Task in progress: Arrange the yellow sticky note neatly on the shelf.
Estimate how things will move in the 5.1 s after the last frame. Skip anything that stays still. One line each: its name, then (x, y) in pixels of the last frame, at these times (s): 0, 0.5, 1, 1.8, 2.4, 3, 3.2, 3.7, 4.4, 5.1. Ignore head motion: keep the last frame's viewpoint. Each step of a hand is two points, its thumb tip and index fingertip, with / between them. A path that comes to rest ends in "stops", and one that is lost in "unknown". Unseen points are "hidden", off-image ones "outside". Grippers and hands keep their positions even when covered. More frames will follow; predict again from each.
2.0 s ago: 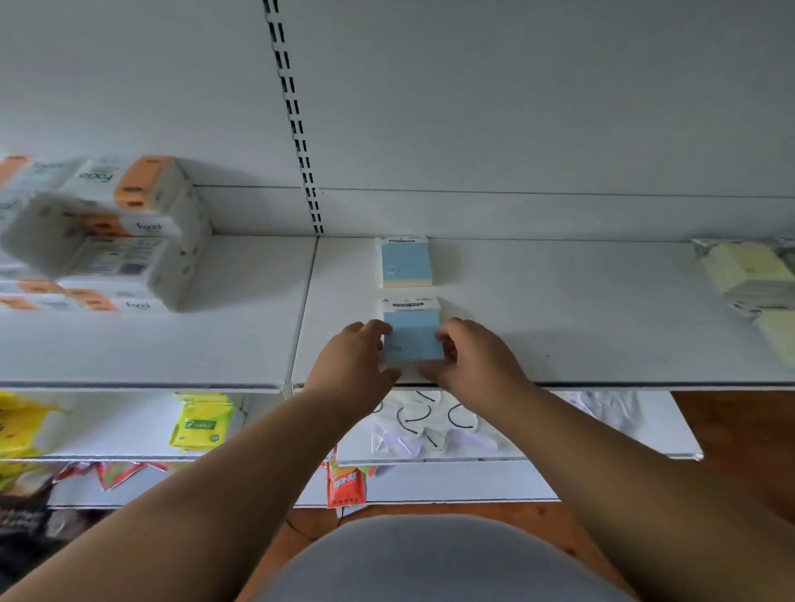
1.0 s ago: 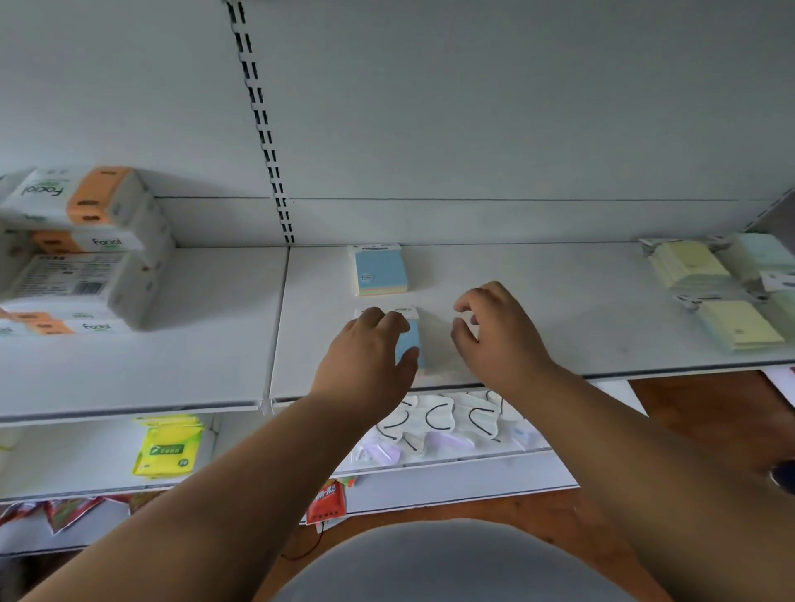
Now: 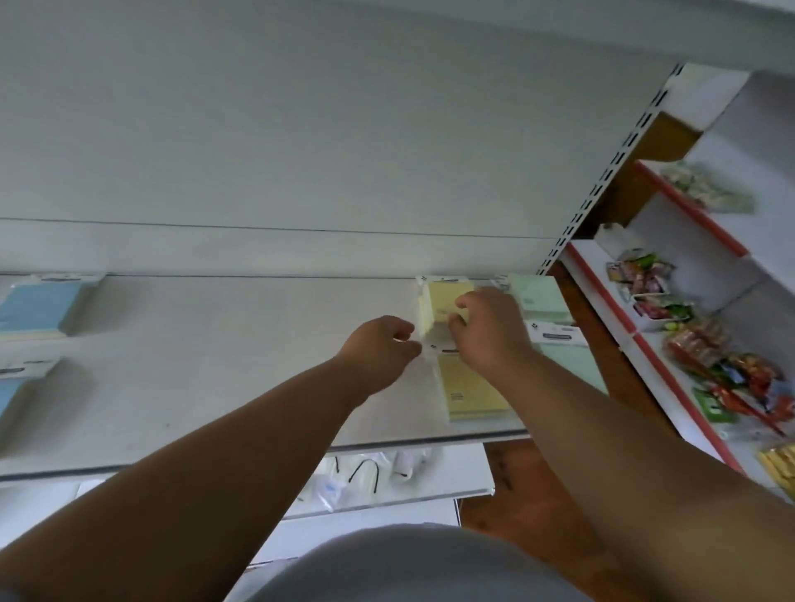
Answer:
yellow sticky note stack: (446, 302) (411, 301) (251, 308) (254, 318) (255, 303) stops
left hand: (418, 346)/(418, 338) (401, 302)/(398, 322) (225, 332)/(219, 301) (224, 318)/(228, 316) (239, 325)/(218, 296) (222, 328)/(223, 302) (222, 328)/(225, 312) (222, 315)/(220, 321) (240, 346)/(242, 341) (423, 371)/(424, 361)
right hand: (451, 313)/(458, 307) (424, 309)/(437, 281) (261, 319)/(277, 283) (262, 311)/(278, 317) (250, 323)/(285, 308) (272, 334)/(293, 328) (273, 333)/(293, 333) (276, 320)/(296, 334) (304, 332)/(318, 330) (468, 374)/(475, 351)

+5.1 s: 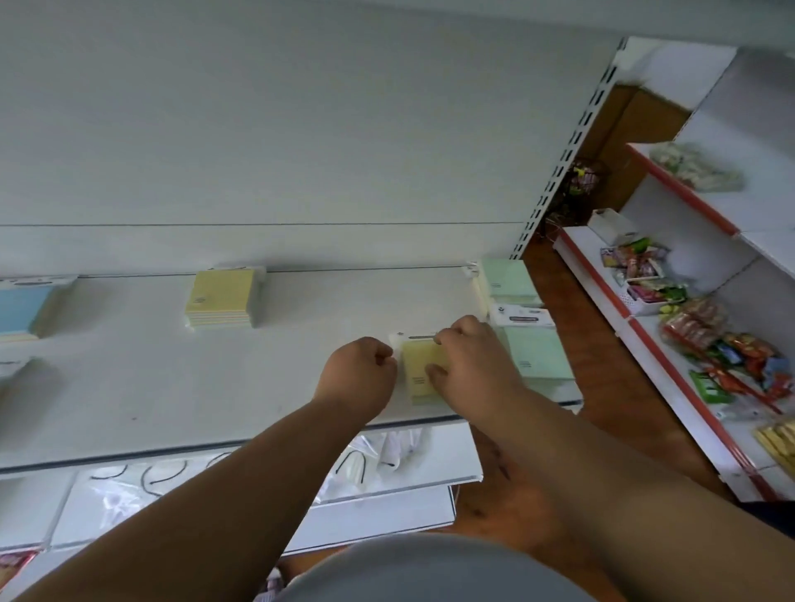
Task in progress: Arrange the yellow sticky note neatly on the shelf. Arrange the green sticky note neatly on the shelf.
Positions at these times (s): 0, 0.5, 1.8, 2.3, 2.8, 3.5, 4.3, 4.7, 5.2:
yellow sticky note stack: (422, 367) (378, 368) (185, 389) (189, 399) (187, 393) (191, 390) stops
left hand: (386, 357)/(389, 348) (350, 377)/(350, 383) (145, 409)/(167, 372) (152, 395)/(153, 415) (158, 428)/(166, 381) (166, 417)/(144, 422) (157, 426)/(138, 419) (317, 395)/(316, 375) (487, 319)/(473, 310)
right hand: (429, 358)/(438, 336) (395, 361)/(404, 363) (202, 390)/(216, 366) (218, 376)/(233, 403) (217, 435)/(234, 408) (222, 422)/(247, 424) (268, 410)/(276, 395) (362, 359)/(372, 342) (521, 294)/(520, 284)

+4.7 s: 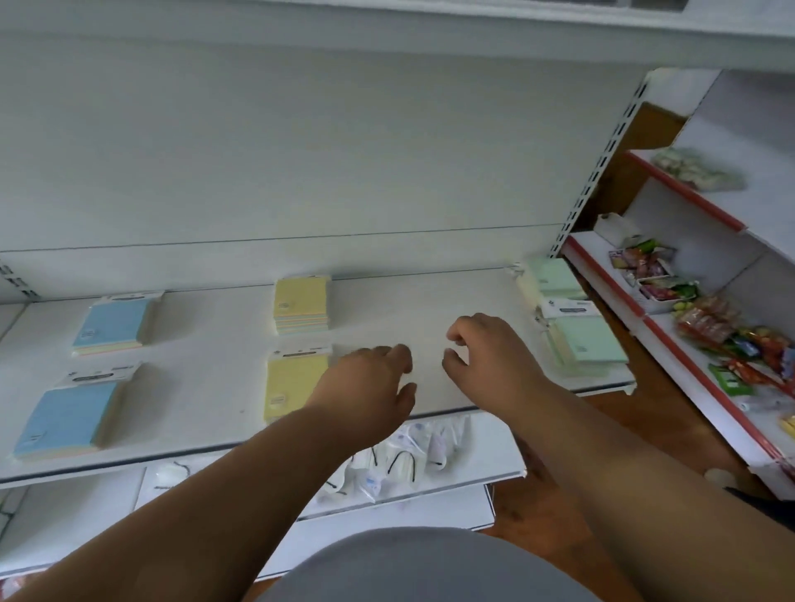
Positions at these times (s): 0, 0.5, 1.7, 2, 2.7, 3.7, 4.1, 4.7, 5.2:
green sticky note stack: (551, 278) (551, 278) (464, 301) (462, 309) (460, 318) (455, 321) (457, 313) (449, 290) (447, 290)
left hand: (415, 378)/(409, 362) (543, 311)/(527, 304) (456, 323)/(443, 288) (452, 337)/(452, 288) (450, 336)/(435, 300) (444, 336)/(428, 296) (440, 329)/(425, 288) (434, 298)/(432, 287) (430, 295)/(408, 307)
right hand: (446, 347)/(450, 333) (573, 287)/(569, 278) (465, 298)/(472, 283) (464, 309)/(468, 284) (481, 299)/(487, 311) (473, 301)/(488, 282) (462, 328)/(469, 293) (462, 288)/(458, 292) (466, 282)/(476, 310)

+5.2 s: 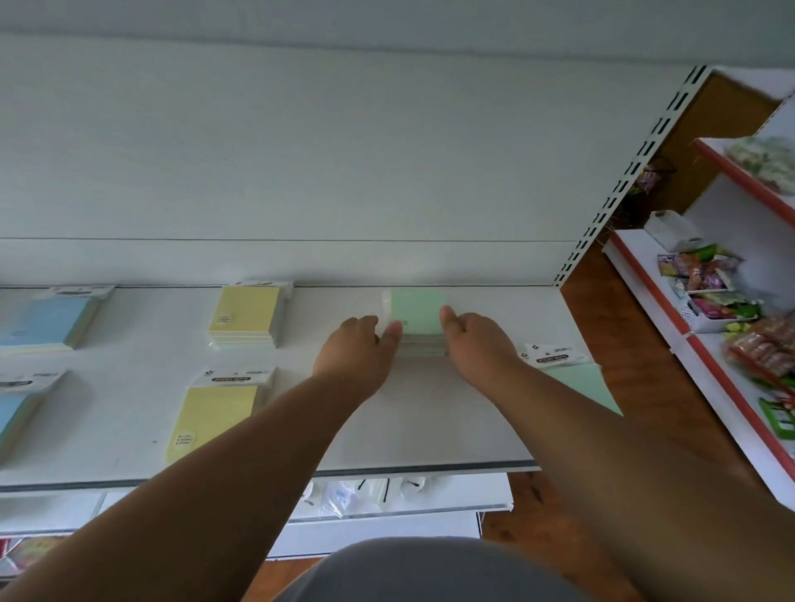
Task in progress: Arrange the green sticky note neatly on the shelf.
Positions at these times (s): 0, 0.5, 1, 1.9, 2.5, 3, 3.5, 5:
green sticky note stack: (419, 314) (426, 308) (437, 309) stops
green sticky note stack: (581, 384) (581, 384) (581, 384) (581, 384) (581, 384) (581, 384) (581, 384) (597, 407)
left hand: (393, 321)/(373, 329) (401, 338)/(386, 329) (411, 340)/(399, 332) (426, 324)/(438, 300) (422, 331)/(440, 318) (398, 350)/(411, 346) (400, 359)/(411, 358) (537, 393)/(528, 400)
right hand: (442, 308)/(455, 339) (446, 342)/(458, 342) (461, 344)/(473, 345) (462, 295)/(462, 287) (474, 301)/(469, 301) (487, 346)/(470, 345) (486, 342)/(471, 351) (567, 381)/(585, 354)

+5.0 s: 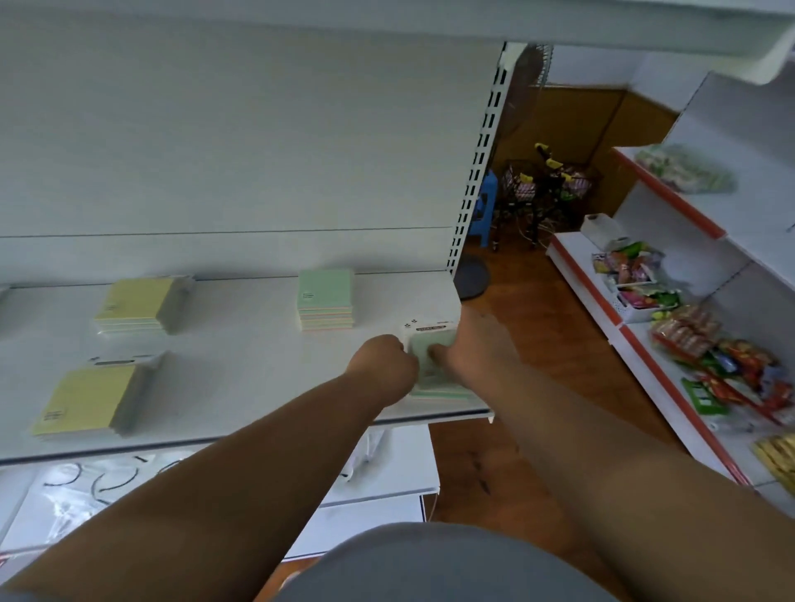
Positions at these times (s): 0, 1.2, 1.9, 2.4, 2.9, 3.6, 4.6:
green sticky note stack: (432, 357) (296, 374) (317, 381) stops
left hand: (406, 359)/(402, 367) (293, 391)/(287, 347) (313, 361)/(300, 384) (308, 413)/(286, 399) (303, 409)/(283, 411) (304, 409)/(281, 412) (294, 408)/(282, 416)
right hand: (431, 346)/(451, 322) (313, 371)/(323, 348) (333, 348)/(357, 379) (337, 420)/(352, 395) (344, 418)/(367, 412) (339, 412)/(364, 413) (350, 410)/(367, 413)

